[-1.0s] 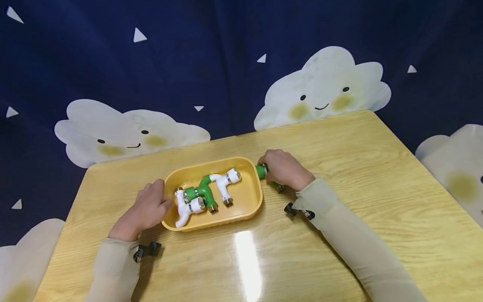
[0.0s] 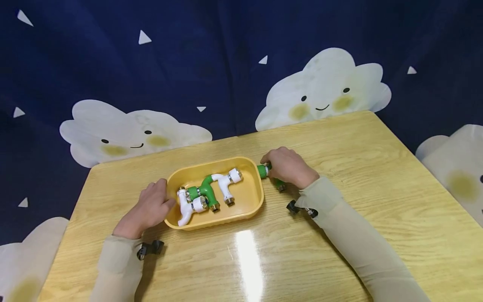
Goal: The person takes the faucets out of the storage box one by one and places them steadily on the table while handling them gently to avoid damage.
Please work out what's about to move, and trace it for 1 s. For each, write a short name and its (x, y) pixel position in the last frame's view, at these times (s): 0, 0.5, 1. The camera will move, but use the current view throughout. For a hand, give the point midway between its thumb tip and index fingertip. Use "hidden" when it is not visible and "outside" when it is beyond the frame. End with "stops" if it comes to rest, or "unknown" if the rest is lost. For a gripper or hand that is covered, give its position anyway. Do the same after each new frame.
right hand: (267, 168) (265, 161) (256, 161)

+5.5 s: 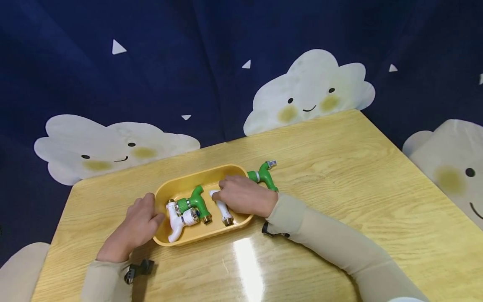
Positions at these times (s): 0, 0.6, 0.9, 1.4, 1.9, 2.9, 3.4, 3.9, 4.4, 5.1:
white plastic faucet: (220, 202) (220, 202) (220, 202) (220, 202) (218, 199) (219, 193) (222, 188) (224, 185) (224, 188) (226, 189)
right hand: (223, 198) (223, 199) (223, 200) (223, 199) (221, 196) (222, 191) (224, 185) (227, 183) stops

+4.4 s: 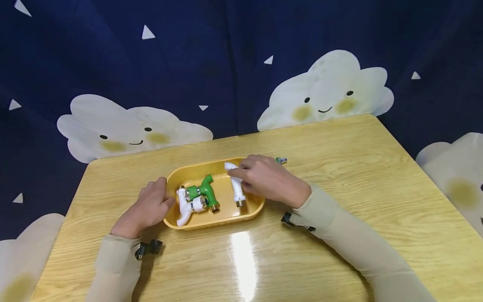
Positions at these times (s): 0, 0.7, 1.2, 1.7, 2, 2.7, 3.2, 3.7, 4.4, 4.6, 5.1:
white plastic faucet: (236, 180) (238, 182) (245, 176) (249, 172) (252, 171) (263, 162) (271, 159) (272, 159) (277, 158) (278, 158) (281, 158)
right hand: (238, 178) (241, 178) (247, 173) (252, 170) (254, 168) (266, 160) (272, 159) (274, 159) (277, 159) stops

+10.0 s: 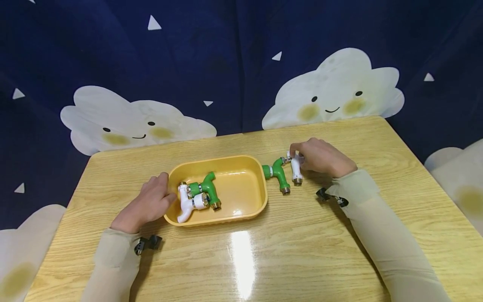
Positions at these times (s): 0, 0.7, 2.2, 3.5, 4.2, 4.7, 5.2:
right hand: (298, 160) (292, 157) (258, 162) (222, 181) (210, 187) (209, 190) (211, 191)

